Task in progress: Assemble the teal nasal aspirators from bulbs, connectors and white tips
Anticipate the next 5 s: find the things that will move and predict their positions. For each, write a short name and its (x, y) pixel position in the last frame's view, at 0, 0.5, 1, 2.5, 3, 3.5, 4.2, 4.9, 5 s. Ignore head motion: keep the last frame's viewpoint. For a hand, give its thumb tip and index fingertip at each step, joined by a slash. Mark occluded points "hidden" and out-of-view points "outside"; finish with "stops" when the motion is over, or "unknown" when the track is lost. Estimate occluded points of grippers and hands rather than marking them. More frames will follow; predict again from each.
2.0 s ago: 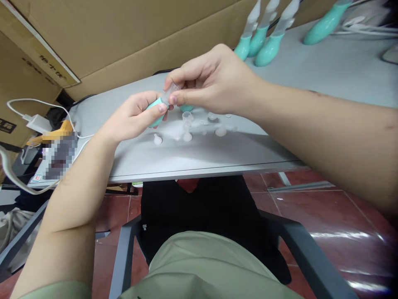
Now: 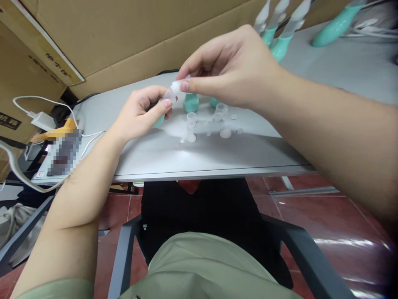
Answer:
teal bulb: (160, 118) (155, 108) (155, 110) (159, 103) (160, 102) (162, 97) stops
clear plastic connector: (170, 96) (170, 101) (168, 102) (155, 88) (156, 87) stops
white nozzle tip: (177, 86) (177, 96) (174, 100) (150, 78) (151, 76) stops
white nozzle tip: (191, 137) (191, 137) (191, 137) (191, 137) (191, 137) (191, 138) (186, 101) (191, 98) (191, 97)
small translucent valve insert: (208, 133) (208, 133) (208, 133) hidden (206, 133) (208, 128) (204, 94) (202, 90) (202, 90)
left hand: (179, 101)/(169, 109) (181, 102)/(171, 113) (179, 104)/(174, 114) (157, 88)/(155, 74) (165, 92)/(146, 51) (188, 142)/(202, 142) (189, 109)/(167, 110) (192, 100)/(188, 94) (192, 100)/(188, 94)
right hand: (181, 89)/(177, 86) (180, 96)/(177, 96) (175, 100)/(174, 102) (200, 128)/(205, 133) (206, 132)/(206, 139) (202, 127)/(208, 133) (196, 101)/(206, 98) (193, 93)/(205, 96) (192, 98)/(202, 99)

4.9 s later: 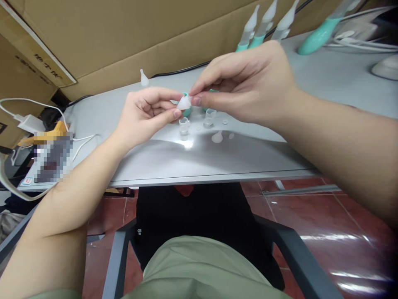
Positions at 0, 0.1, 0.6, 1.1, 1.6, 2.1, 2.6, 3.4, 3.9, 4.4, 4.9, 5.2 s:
clear plastic connector: (184, 126) (184, 126) (184, 126) (184, 126) (184, 126) (184, 126) (184, 126) (184, 126) (184, 125) (185, 119) (188, 116) (187, 115)
white nozzle tip: (183, 103) (183, 102) (184, 101) (183, 104) (187, 110) (187, 115) (186, 116) (183, 141) stops
small clear valve cap: hidden hidden hidden hidden (199, 129) (199, 129) (199, 129) (197, 127) (199, 127) (196, 121) (193, 110) (192, 109)
left hand: (183, 105)/(180, 99) (184, 106)/(180, 99) (184, 105)/(179, 100) (180, 105)/(180, 99) (181, 120)/(190, 108) (184, 123)/(182, 122) (183, 125)/(186, 120) (175, 140)/(188, 141) (176, 128)/(184, 128) (187, 121)/(181, 122) (189, 118)/(183, 119) (188, 118)/(185, 117)
right hand: (183, 100)/(195, 103) (183, 105)/(193, 106) (180, 100)/(191, 104) (178, 110)/(192, 105) (188, 116)/(193, 102) (184, 122)/(187, 106) (183, 125)/(187, 108) (198, 125)/(203, 133) (204, 129)/(203, 132) unknown

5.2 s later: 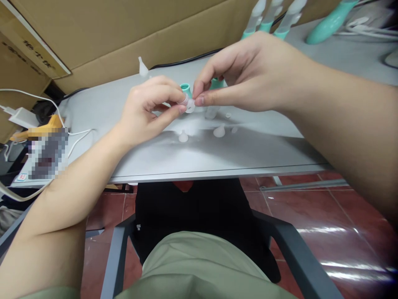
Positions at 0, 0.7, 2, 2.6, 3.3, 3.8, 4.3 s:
clear plastic connector: (190, 105) (188, 104) (189, 96) (187, 92) (193, 69) (193, 42) (188, 70)
small clear valve cap: (194, 100) (191, 100) (190, 98) (192, 87) (194, 71) hidden hidden
left hand: (190, 109)/(187, 109) (185, 111)/(185, 108) (182, 115)/(187, 99) (179, 100)/(184, 99) (228, 95)/(220, 83) (181, 95)/(181, 81) (193, 97)/(189, 98)
right hand: (195, 101)/(195, 103) (187, 106)/(189, 100) (184, 100)/(193, 98) (184, 96)/(176, 90) (194, 74)/(159, 38) (194, 68)/(194, 35) (195, 73)/(196, 64)

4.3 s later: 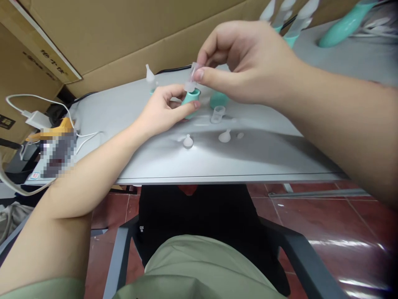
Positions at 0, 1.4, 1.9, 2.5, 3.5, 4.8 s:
teal bulb: (190, 101) (185, 111) (185, 112) (184, 113) hidden (185, 119)
clear plastic connector: (193, 77) (193, 90) (192, 94) (192, 95) hidden (192, 99)
white nozzle tip: (188, 141) (188, 141) (188, 141) (188, 141) (190, 110) (197, 84)
left hand: (198, 102)/(194, 103) (210, 99)/(186, 114) (209, 101)/(185, 115) (209, 104)/(190, 109) unknown
right hand: (201, 79)/(202, 71) (194, 93)/(192, 97) (196, 95)/(195, 101) (192, 98)/(192, 104) (193, 111)/(191, 113) (198, 89)/(188, 86)

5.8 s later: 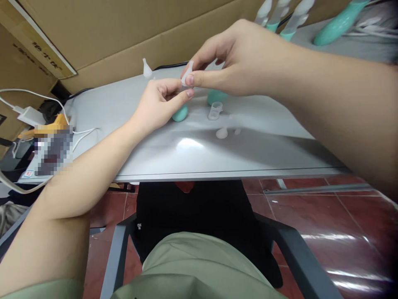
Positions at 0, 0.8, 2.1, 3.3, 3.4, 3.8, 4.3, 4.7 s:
white nozzle tip: (187, 76) (186, 57) stops
white nozzle tip: (222, 133) (222, 133) (222, 133) (201, 88) stops
small translucent valve insert: (238, 131) (238, 131) (239, 131) (209, 83) (208, 82) (207, 83) (209, 82) (206, 81)
right hand: (188, 83)/(185, 88) (188, 61)/(184, 61) (211, 80)/(222, 84) (206, 81)/(211, 81) (207, 77)/(209, 79) (196, 86)/(212, 78) (197, 87)/(213, 75) (200, 93)/(208, 76)

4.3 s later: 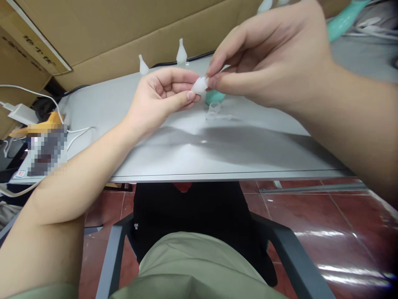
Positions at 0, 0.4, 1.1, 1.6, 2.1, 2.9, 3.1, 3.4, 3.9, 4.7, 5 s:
white nozzle tip: (200, 86) (200, 88) (202, 101) (203, 108) (203, 128) stops
clear plastic connector: (213, 111) (213, 111) (213, 111) (213, 111) (213, 111) (204, 105) (204, 102) (202, 100) (202, 100) stops
small clear valve cap: hidden hidden hidden hidden (229, 117) (219, 94) (212, 93) (209, 94) (206, 94) (203, 96) (203, 95)
left hand: (190, 93)/(193, 86) (188, 96)/(193, 84) (201, 101)/(198, 97) (202, 104)/(200, 104) (197, 126)/(221, 116) (211, 101)/(191, 107) (208, 96)/(192, 103) (204, 90)/(196, 97) (206, 86)/(196, 95) (202, 91)/(192, 96) (200, 93)/(189, 97)
right hand: (194, 86)/(211, 74) (197, 93)/(206, 74) (200, 107)/(210, 90) (220, 86)/(227, 87) (230, 117)/(221, 110) (219, 98)/(215, 92) (208, 96)/(210, 89) (207, 97)/(206, 89) (194, 104)/(205, 89) (193, 105)/(204, 92) (192, 109)/(207, 91)

